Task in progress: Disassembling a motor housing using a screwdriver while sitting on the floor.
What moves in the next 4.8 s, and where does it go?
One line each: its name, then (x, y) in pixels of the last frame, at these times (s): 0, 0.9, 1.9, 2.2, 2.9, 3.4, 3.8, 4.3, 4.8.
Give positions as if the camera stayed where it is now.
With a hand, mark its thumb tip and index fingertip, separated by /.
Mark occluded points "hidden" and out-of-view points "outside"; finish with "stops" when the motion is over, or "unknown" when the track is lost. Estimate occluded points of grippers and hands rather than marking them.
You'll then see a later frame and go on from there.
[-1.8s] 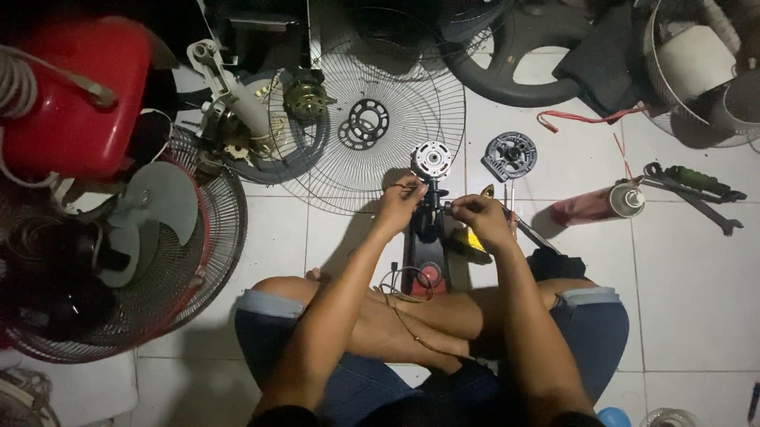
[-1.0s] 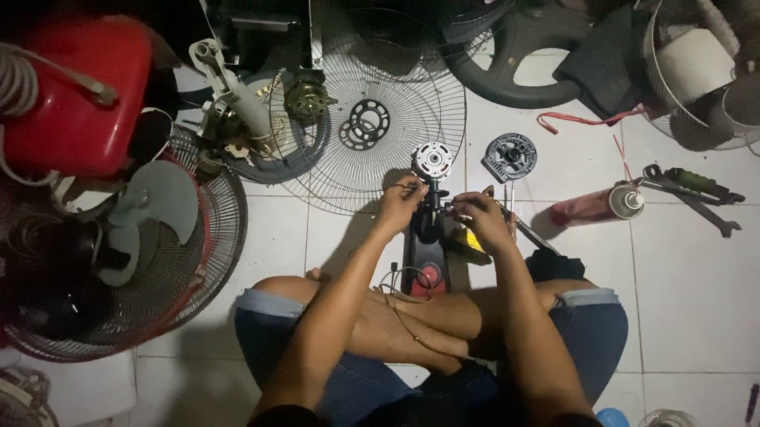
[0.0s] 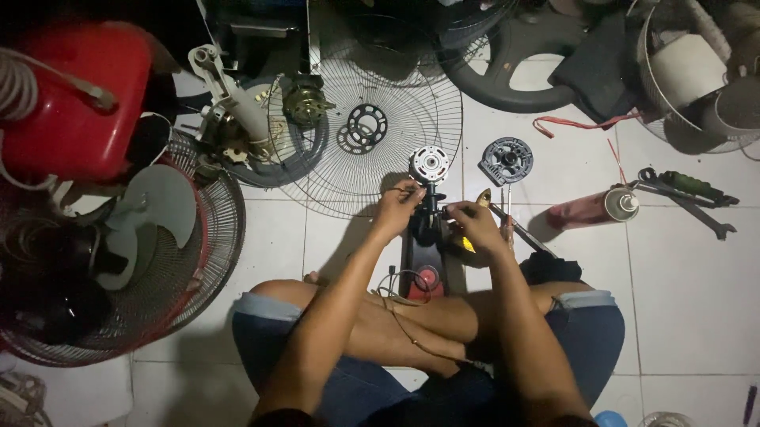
black fan stand with red dial: (423, 255) (423, 255) (423, 255) (423, 255) (420, 255) (423, 278) (427, 271) (431, 285) (431, 285)
small metal bolt: (443, 211) (465, 206) hidden hidden hidden hidden hidden (438, 266) (443, 261)
left hand: (422, 193)/(420, 191) (421, 191)/(417, 188) (414, 190)/(397, 183) (414, 188)/(392, 179) (437, 204)/(418, 191) (444, 236)/(417, 220) (441, 215)/(411, 206) (429, 282)/(426, 254) (435, 281)/(439, 254)
right hand: (446, 213)/(447, 208) (476, 202)/(466, 196) (472, 226)/(493, 214) (439, 245)/(443, 244) (428, 271)/(432, 259) (430, 295)/(434, 286) (428, 310)/(439, 286) (443, 283)/(428, 267) (445, 277)/(438, 257)

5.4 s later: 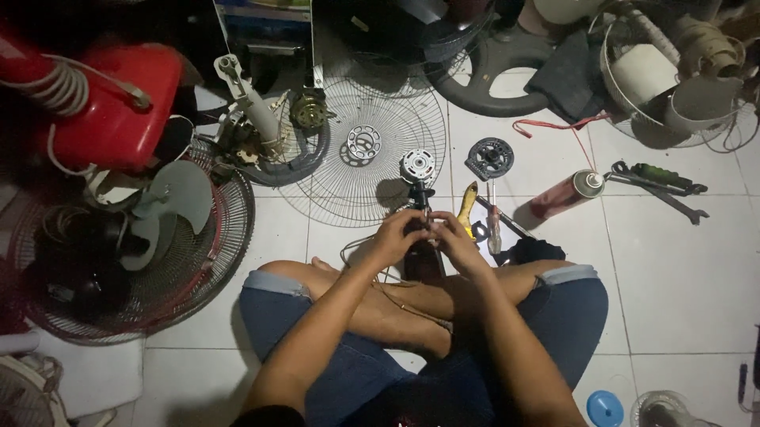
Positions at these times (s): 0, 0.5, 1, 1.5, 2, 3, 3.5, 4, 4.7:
small metal bolt: (429, 222) (424, 224) (425, 224) (426, 224) (425, 224) (428, 240) (424, 237) (410, 210) hidden
small black tilt knob: (429, 192) (429, 192) (429, 192) (429, 192) (429, 192) (429, 192) (429, 192) (429, 192) (453, 188)
left hand: (426, 233)/(425, 220) (425, 232)/(419, 217) (426, 234)/(420, 219) (424, 235)/(420, 218) (420, 235)/(421, 221) (407, 250)/(418, 242) (414, 243)/(415, 225) (405, 225)/(403, 217) (412, 224)/(409, 224)
right hand: (433, 226)/(432, 215) (425, 231)/(428, 216) (427, 229)/(430, 219) (428, 230)/(429, 219) (427, 230)/(428, 220) (433, 249)/(430, 243) (433, 235)/(431, 237) (464, 219)/(459, 223) (467, 194)/(466, 202)

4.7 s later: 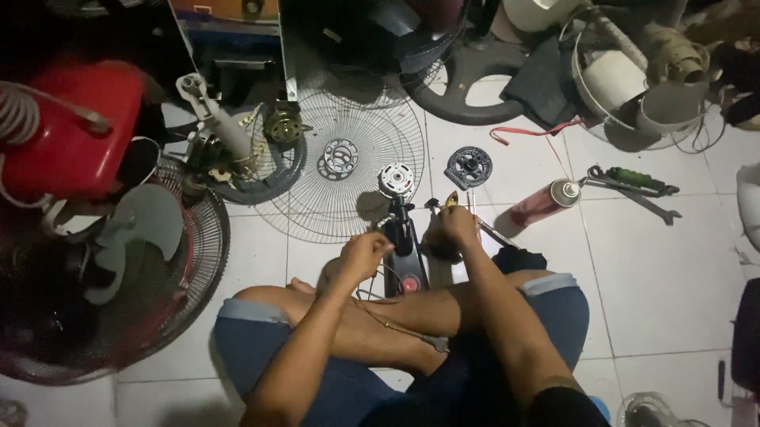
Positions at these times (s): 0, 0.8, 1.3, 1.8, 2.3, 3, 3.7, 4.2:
silver fan motor with black neck: (397, 180) (397, 180) (397, 186) (394, 186) (398, 196) (398, 188) (396, 196) (394, 187)
left hand: (390, 248)/(387, 246) (398, 235)/(392, 232) (397, 238)/(388, 226) (392, 239)/(384, 227) (399, 248)/(382, 228) (399, 245)/(387, 229) (401, 253)/(384, 236) (404, 240)/(398, 237)
right hand: (446, 211)/(446, 218) (424, 202)/(428, 211) (391, 176)/(403, 191) (394, 163)/(388, 178) (405, 182)/(397, 180) (400, 204)/(396, 188) (381, 221)/(389, 202) (381, 207)/(390, 202)

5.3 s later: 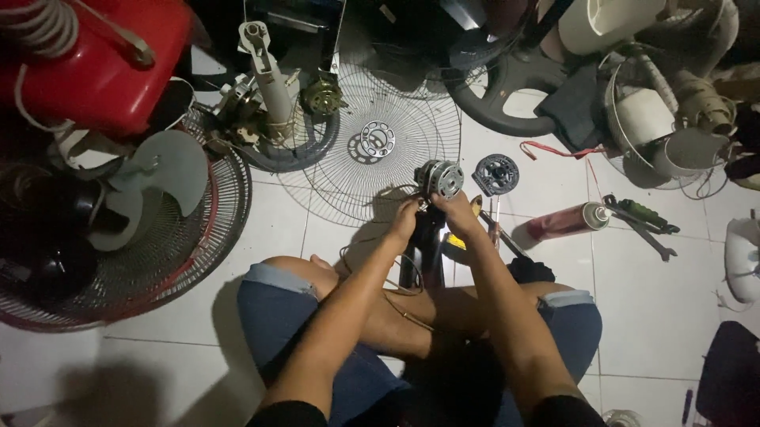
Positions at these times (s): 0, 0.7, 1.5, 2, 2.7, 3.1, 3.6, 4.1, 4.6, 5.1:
silver fan motor with black neck: (441, 180) (442, 179) (440, 178) (443, 178) (437, 171) (444, 179) (442, 173) (446, 175) (461, 168) (467, 172)
left hand: (419, 201)/(426, 203) (423, 207)/(422, 210) (420, 200)/(422, 194) (418, 201)/(419, 193) (424, 197)/(423, 192) (427, 208)/(429, 197) (430, 203)/(428, 196) (434, 208)/(432, 199) (427, 194)/(432, 191) (435, 227)/(437, 198)
right hand: (429, 198)/(434, 182) (433, 195)/(433, 182) (427, 191)/(432, 183) (428, 193)/(435, 182) (426, 175)/(427, 187) (433, 199)/(439, 187) (432, 183)/(434, 180) (443, 189)/(444, 182) (472, 177)/(459, 173) (476, 184)/(461, 179)

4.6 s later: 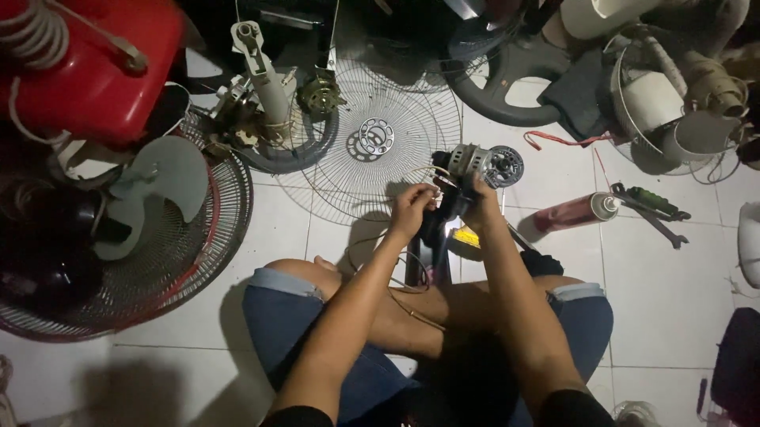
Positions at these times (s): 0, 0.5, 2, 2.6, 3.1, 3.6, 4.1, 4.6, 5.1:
silver fan motor with black neck: (463, 166) (470, 169) (561, 140) (627, 224) (571, 288) (575, 276) (670, 315) (672, 321) (665, 318)
black fan stand with red dial: (429, 254) (430, 257) (429, 256) (434, 255) (434, 255) (442, 260) (446, 271) (450, 277) (456, 273)
grey power cord: (394, 299) (394, 299) (374, 287) (390, 297) (414, 308) (422, 329) (441, 347) stops
left hand: (430, 193)/(435, 190) (439, 226)/(439, 197) (429, 230)/(428, 231) (437, 207)/(433, 195) (444, 214)/(431, 200) (448, 239)/(432, 218) (469, 250)/(448, 225) (472, 255)/(455, 229) (377, 180)/(354, 176)
right hand: (475, 174)/(462, 171) (479, 181)/(464, 176) (542, 175)/(536, 140) (638, 256)/(594, 210) (611, 298)/(573, 300) (609, 303)/(590, 284) (683, 322)/(654, 286) (702, 343)/(675, 300) (691, 337)/(665, 297)

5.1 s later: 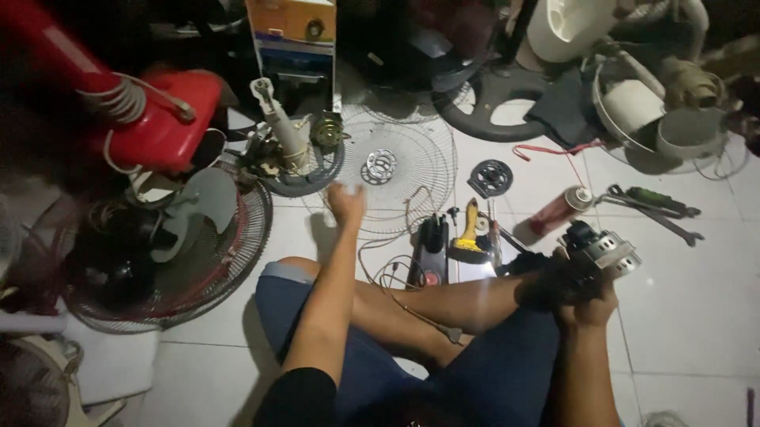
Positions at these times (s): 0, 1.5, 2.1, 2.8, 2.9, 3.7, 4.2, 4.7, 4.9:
silver fan motor with black neck: (598, 254) (586, 248) (586, 244) (584, 242) (584, 243) (581, 243) stops
round wire fan grille: (379, 166) (302, 135) (343, 71) (338, 71) (337, 71) (350, 65) (361, 52) stops
left hand: (360, 184)/(342, 184) (303, 133)/(289, 129) (369, 110)/(345, 89) (345, 110)/(321, 100) (346, 112)/(319, 103) (382, 109)/(344, 101) (381, 86)/(345, 77) (379, 81)/(341, 65) (381, 89)/(343, 70)
right hand: (621, 265)/(598, 236) (606, 257)/(582, 232) (604, 256)/(583, 231) (600, 258)/(579, 235) (600, 258)/(579, 235) (596, 256)/(575, 236) (593, 253)/(572, 233) stops

